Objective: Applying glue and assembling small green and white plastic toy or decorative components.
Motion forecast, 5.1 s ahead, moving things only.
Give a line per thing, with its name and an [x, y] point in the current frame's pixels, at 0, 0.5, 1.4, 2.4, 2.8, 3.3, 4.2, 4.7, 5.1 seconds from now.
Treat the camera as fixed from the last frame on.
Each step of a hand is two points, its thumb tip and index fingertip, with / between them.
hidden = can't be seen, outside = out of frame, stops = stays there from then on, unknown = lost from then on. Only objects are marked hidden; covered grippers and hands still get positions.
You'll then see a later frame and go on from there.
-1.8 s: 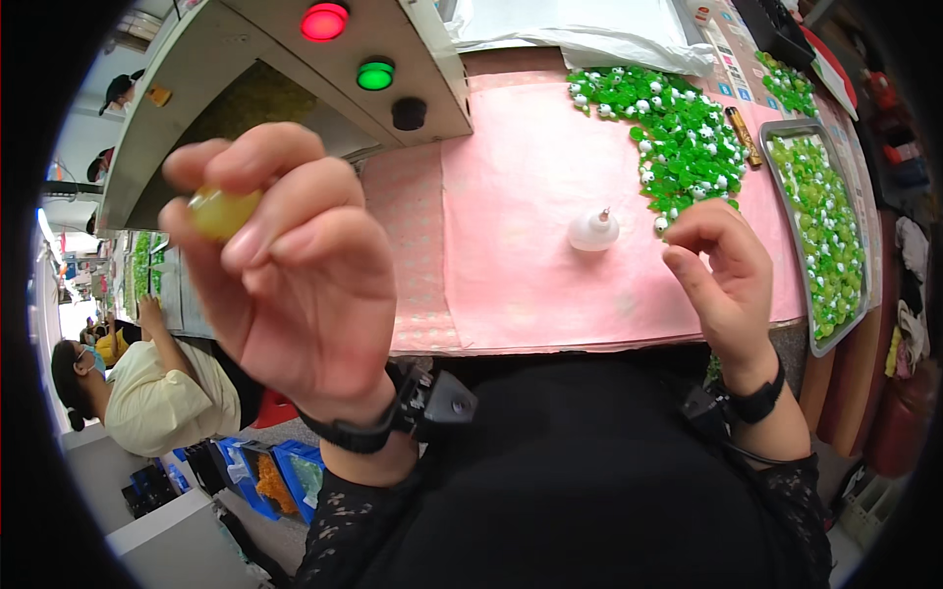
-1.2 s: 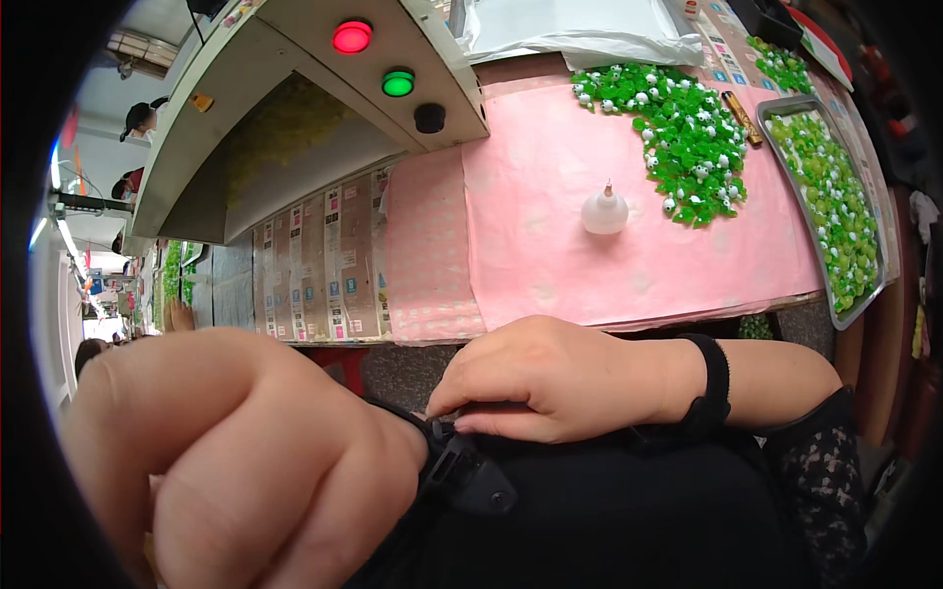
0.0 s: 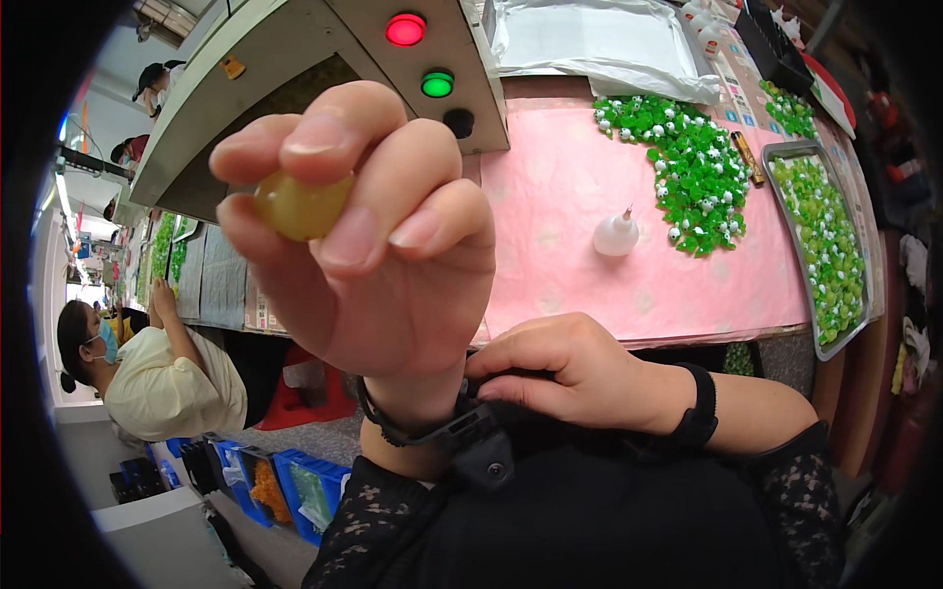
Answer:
translucent yellow plastic shell: [302, 203] [289, 181] [342, 116] [529, 151] [586, 170] [504, 154] [400, 198] [472, 190] [538, 205]
left hand: [239, 245]/[218, 198] [221, 220]/[220, 174] [296, 127]/[303, 100] [490, 114]/[492, 82] [609, 178]/[608, 143] [418, 152]/[486, 94] [378, 177]/[377, 156] [422, 176]/[443, 148] [500, 199]/[532, 179]
right hand: [492, 398]/[474, 376] [499, 348]/[490, 341] [505, 366]/[495, 348] [511, 342]/[502, 326] [508, 339]/[494, 325] [514, 364]/[498, 351] [489, 400]/[485, 383] [528, 388]/[514, 361] [599, 368]/[599, 347]

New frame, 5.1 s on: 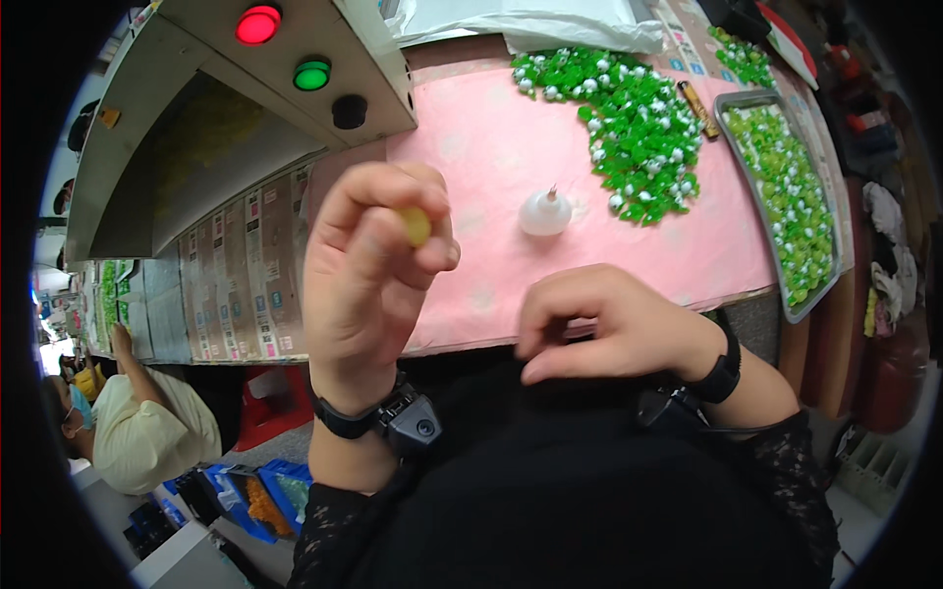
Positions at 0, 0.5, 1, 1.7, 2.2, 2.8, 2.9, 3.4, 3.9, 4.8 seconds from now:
translucent yellow plastic shell: [414, 225] [486, 232] [501, 232] [493, 225] [505, 244] [518, 248] [518, 249] [531, 262] stops
white glue bottle: [545, 212] [541, 213] [644, 199] [649, 205] [642, 213] [669, 215] [670, 214] [655, 245] [649, 244] [646, 250]
left hand: [362, 229]/[404, 190] [477, 230]/[488, 203] [496, 236]/[502, 213] [495, 223]/[517, 207] [489, 244]/[507, 225] [488, 243]/[518, 219] [490, 244]/[520, 222] [505, 256]/[528, 234] [504, 261]/[529, 233] [503, 264]/[529, 239]
right hand: [536, 379]/[535, 354] [550, 237]/[548, 183] [638, 214]/[628, 171] [648, 215]/[652, 185] [637, 229]/[648, 191] [696, 213]/[674, 192] [699, 215]/[669, 194] [633, 277]/[660, 213] [622, 273]/[654, 216] [609, 278]/[647, 224]

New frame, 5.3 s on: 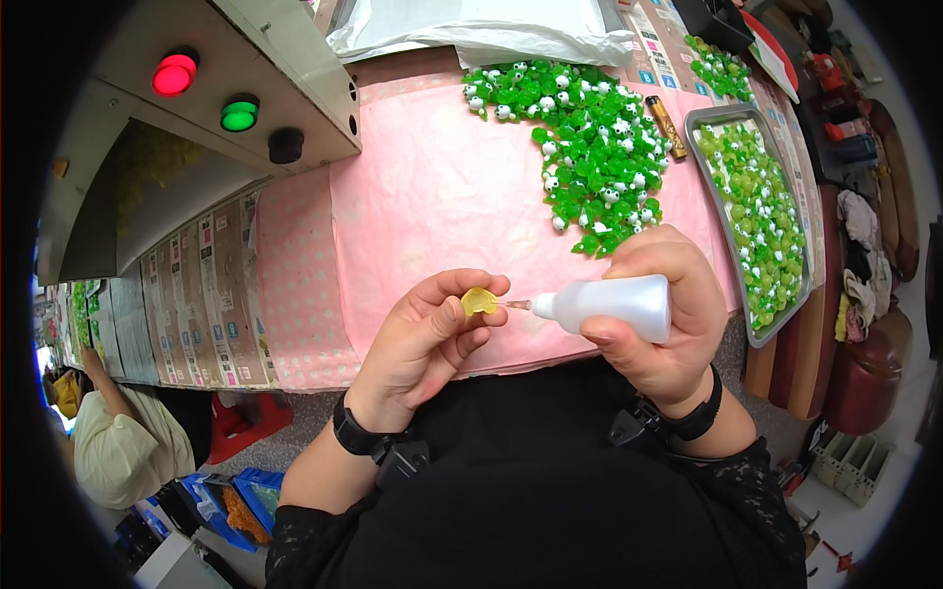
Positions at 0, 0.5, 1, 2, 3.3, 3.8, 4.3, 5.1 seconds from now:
translucent yellow plastic shell: [479, 302] [478, 308] [471, 300] [457, 278] hidden [511, 270] [508, 293] [514, 310]
white glue bottle: [610, 306] [600, 293] [615, 271] [512, 345] stops
small green and white toy figure: hidden hidden hidden hidden [502, 261] [517, 260] [508, 283] [514, 299]
left hand: [450, 299]/[482, 274] [442, 293]/[490, 282] [437, 292]/[482, 274] [425, 276]/[456, 246] [489, 267]/[504, 229] [494, 262]/[493, 233] [495, 296]/[478, 276] [503, 314]/[490, 296]
right hand: [573, 323]/[619, 275] [570, 313]/[606, 265] [595, 297]/[615, 249] [565, 336]/[559, 300] [511, 289]/[528, 267] [519, 277]/[524, 243] [514, 308]/[519, 280] [529, 315]/[523, 295]

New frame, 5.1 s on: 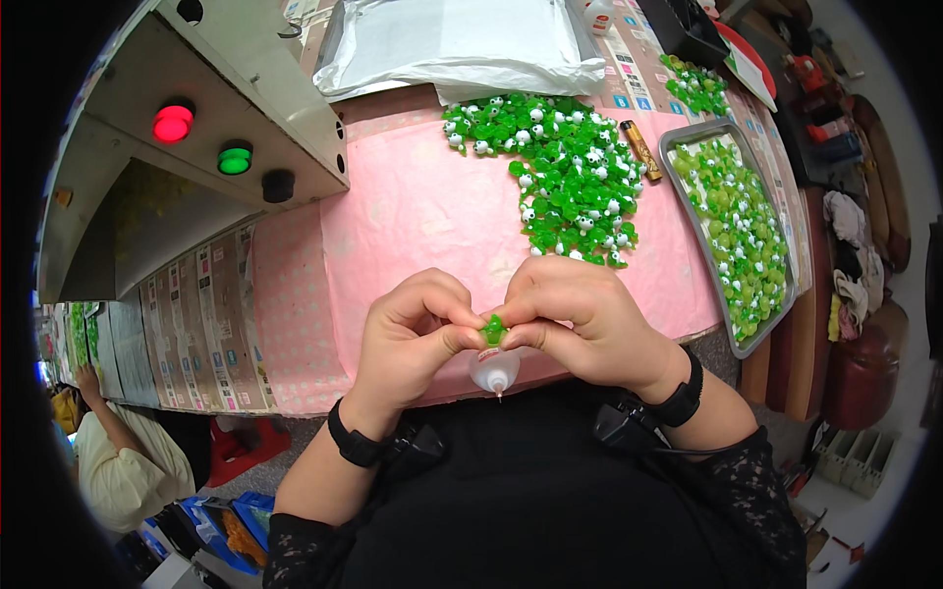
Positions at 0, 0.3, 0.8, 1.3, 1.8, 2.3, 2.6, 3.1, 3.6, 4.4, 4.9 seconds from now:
translucent yellow plastic shell: [494, 337] [499, 346] [495, 339] [495, 343] [496, 338] [499, 323] [534, 288] hidden hidden hidden hidden
small green and white toy figure: [494, 327] [498, 337] [495, 330] [495, 335] [496, 329] [499, 314] [532, 282] hidden hidden hidden hidden
right hand: [508, 342]/[501, 323] [512, 344]/[505, 333] [510, 339]/[502, 325] [512, 344]/[501, 331] [511, 336]/[496, 322] [507, 338]/[502, 309] [550, 297]/[546, 265] [709, 227]/[710, 212] [653, 285]/[648, 278] [657, 277]/[653, 271] [653, 277]/[647, 270]

